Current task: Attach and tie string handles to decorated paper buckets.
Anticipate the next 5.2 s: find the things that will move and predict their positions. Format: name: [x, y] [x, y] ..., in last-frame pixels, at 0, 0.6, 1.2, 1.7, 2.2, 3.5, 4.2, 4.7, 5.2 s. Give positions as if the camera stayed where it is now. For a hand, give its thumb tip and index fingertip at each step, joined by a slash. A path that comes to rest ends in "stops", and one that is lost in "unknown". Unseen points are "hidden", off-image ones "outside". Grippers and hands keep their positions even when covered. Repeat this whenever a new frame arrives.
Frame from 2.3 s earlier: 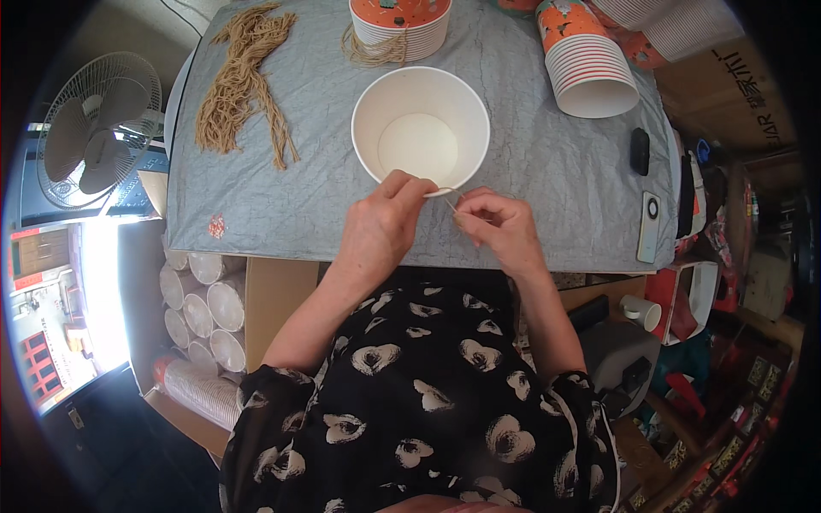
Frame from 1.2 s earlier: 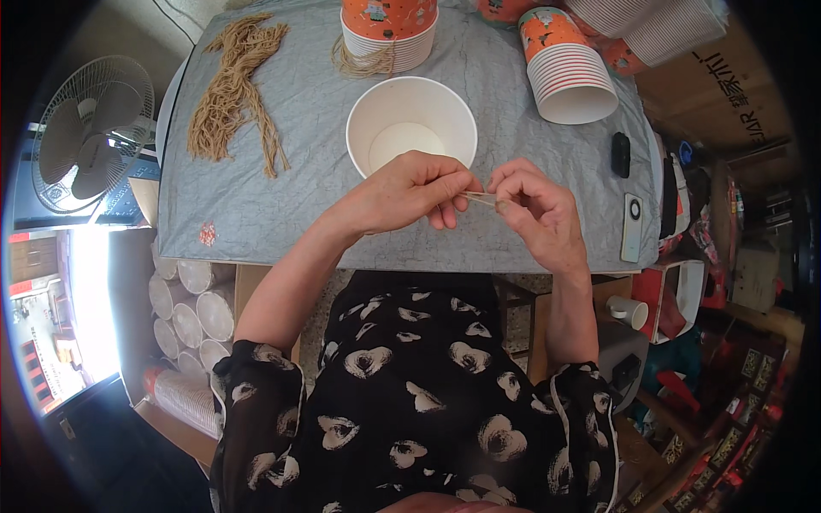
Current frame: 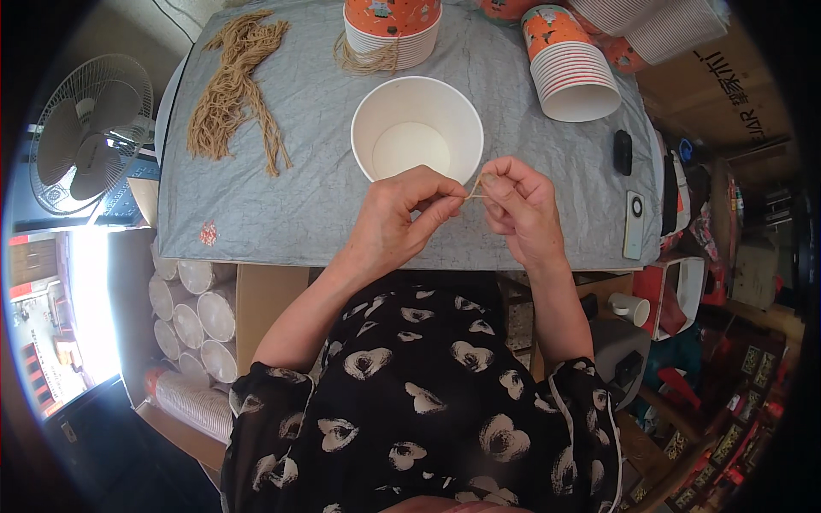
piece of jute twine: [473, 194] [462, 192] [453, 186] [456, 186] [464, 195] [462, 199] [461, 194] [469, 189] [465, 175]
left hand: [456, 203]/[458, 194] [450, 202]/[452, 190] [441, 188]/[443, 179] [445, 191]/[448, 184] [455, 201]/[457, 195] [453, 203]/[450, 200] [453, 198]/[453, 193] [458, 199]/[462, 184] [438, 194]/[438, 186]
right hand: [488, 178]/[482, 180] [468, 185]/[468, 190] [461, 201]/[460, 185] [463, 199]/[464, 191] [470, 197]/[467, 194] [472, 194]/[465, 199] [474, 186]/[467, 187] [481, 184]/[475, 184] [497, 174]/[491, 179]

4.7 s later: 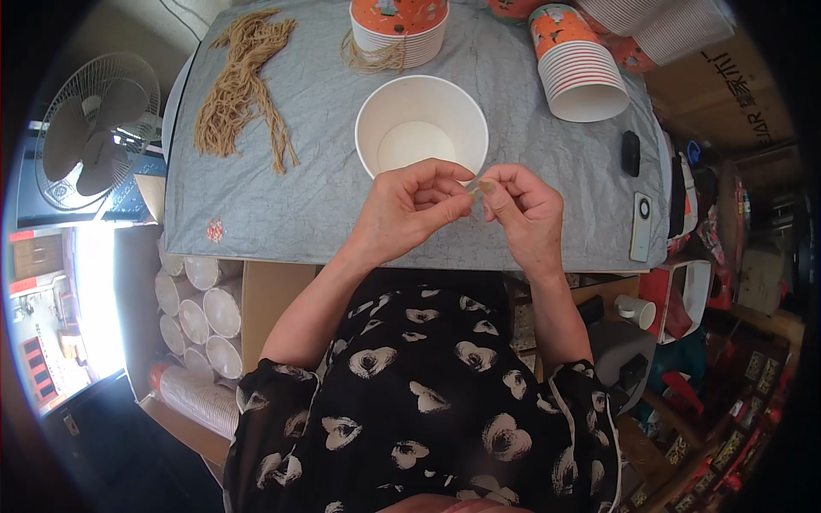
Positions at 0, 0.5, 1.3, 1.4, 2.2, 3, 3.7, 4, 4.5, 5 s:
paper bucket with white interior: [422, 136] [422, 136] [422, 136] [422, 136] [422, 136] [422, 136] [413, 148] [412, 172] [410, 172] [406, 164]
piece of jute twine: [475, 187] [471, 173] [498, 128] [496, 126] [440, 211] [420, 201] [399, 130] [402, 159] [389, 161] [385, 159]
left hand: [464, 197]/[468, 182] [444, 192]/[444, 184] [470, 193]/[473, 169] [485, 220]/[491, 210] [434, 221]/[431, 216] [397, 205]/[395, 199] [357, 202]/[364, 186] [361, 232]/[371, 217] unknown
right hand: [487, 182]/[481, 182] [503, 173]/[497, 178] [542, 160]/[525, 157] [542, 158]/[528, 154] [444, 213]/[433, 211] [435, 193]/[433, 195] [402, 171]/[409, 176] [405, 210]/[414, 210] [394, 213]/[402, 216] [392, 215]/[397, 216]

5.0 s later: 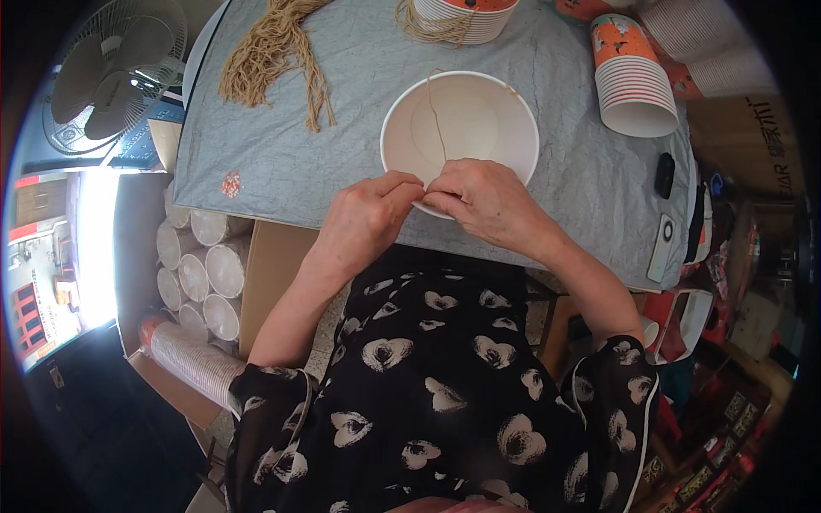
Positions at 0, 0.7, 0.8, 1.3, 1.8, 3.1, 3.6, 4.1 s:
paper bucket with white interior: [459, 144] [456, 105] [457, 100] [465, 107] stops
piece of jute twine: [440, 135] [434, 114] [438, 116] [449, 126] [486, 162] [483, 131] [479, 129] [476, 125]
left hand: [405, 202]/[416, 192] [437, 171]/[449, 163] [448, 167]/[455, 160] [455, 173]/[466, 163] [471, 177]/[473, 174] [463, 138]/[486, 157] [460, 135]/[474, 137] [456, 138]/[465, 133]
right hand: [439, 195]/[442, 197] [487, 155]/[479, 134] [487, 171]/[484, 158] [476, 176]/[469, 177] [509, 154]/[508, 148] [497, 125]/[498, 130] [497, 123]/[498, 126] [491, 119]/[491, 123]

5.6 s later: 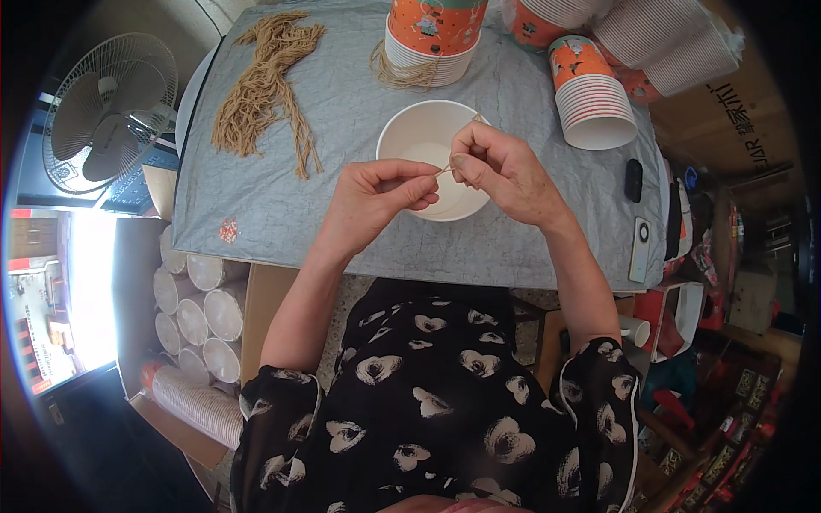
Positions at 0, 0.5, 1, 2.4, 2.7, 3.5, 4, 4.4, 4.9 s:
paper bucket with white interior: [437, 159] [452, 177] [455, 185] [459, 188] stops
piece of jute twine: [445, 169] [449, 174] [444, 172] [439, 175] [442, 176] [445, 179] [449, 181] [453, 182] [447, 186]
left hand: [428, 181]/[434, 172] [436, 182]/[437, 171] [436, 184]/[438, 172] [430, 181]/[432, 171] [434, 183]/[435, 173] [436, 185]/[435, 180] stops
right hand: [457, 161]/[457, 165] [450, 158]/[452, 165] [441, 159]/[445, 169] [450, 186]/[450, 177] [451, 187]/[450, 178] [452, 190]/[452, 176] [455, 185]/[453, 185] [460, 177]/[456, 181] [461, 176]/[450, 173]

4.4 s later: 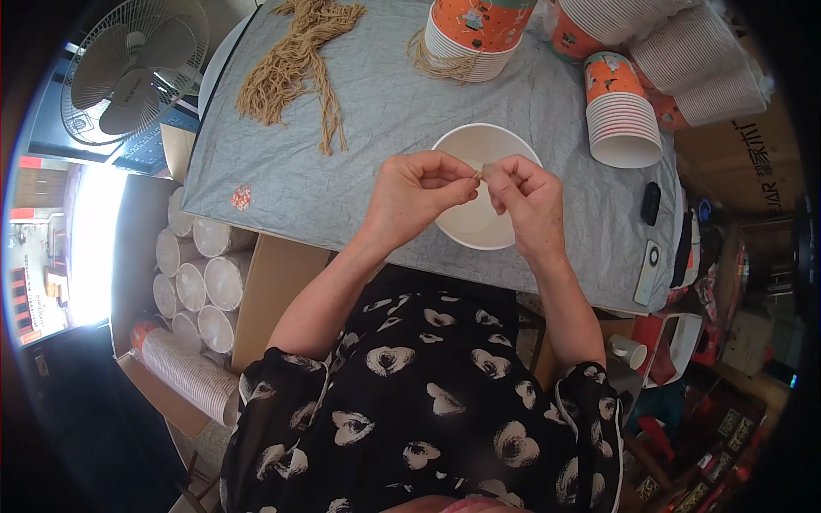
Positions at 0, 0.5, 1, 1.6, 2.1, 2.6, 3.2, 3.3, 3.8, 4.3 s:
right hand: [488, 173]/[484, 176] [489, 172]/[478, 167] [485, 184]/[475, 176] [483, 185]/[478, 184] [483, 188]/[481, 187] [487, 182]/[480, 181] [481, 189]/[481, 189] [482, 185]/[480, 184] stops

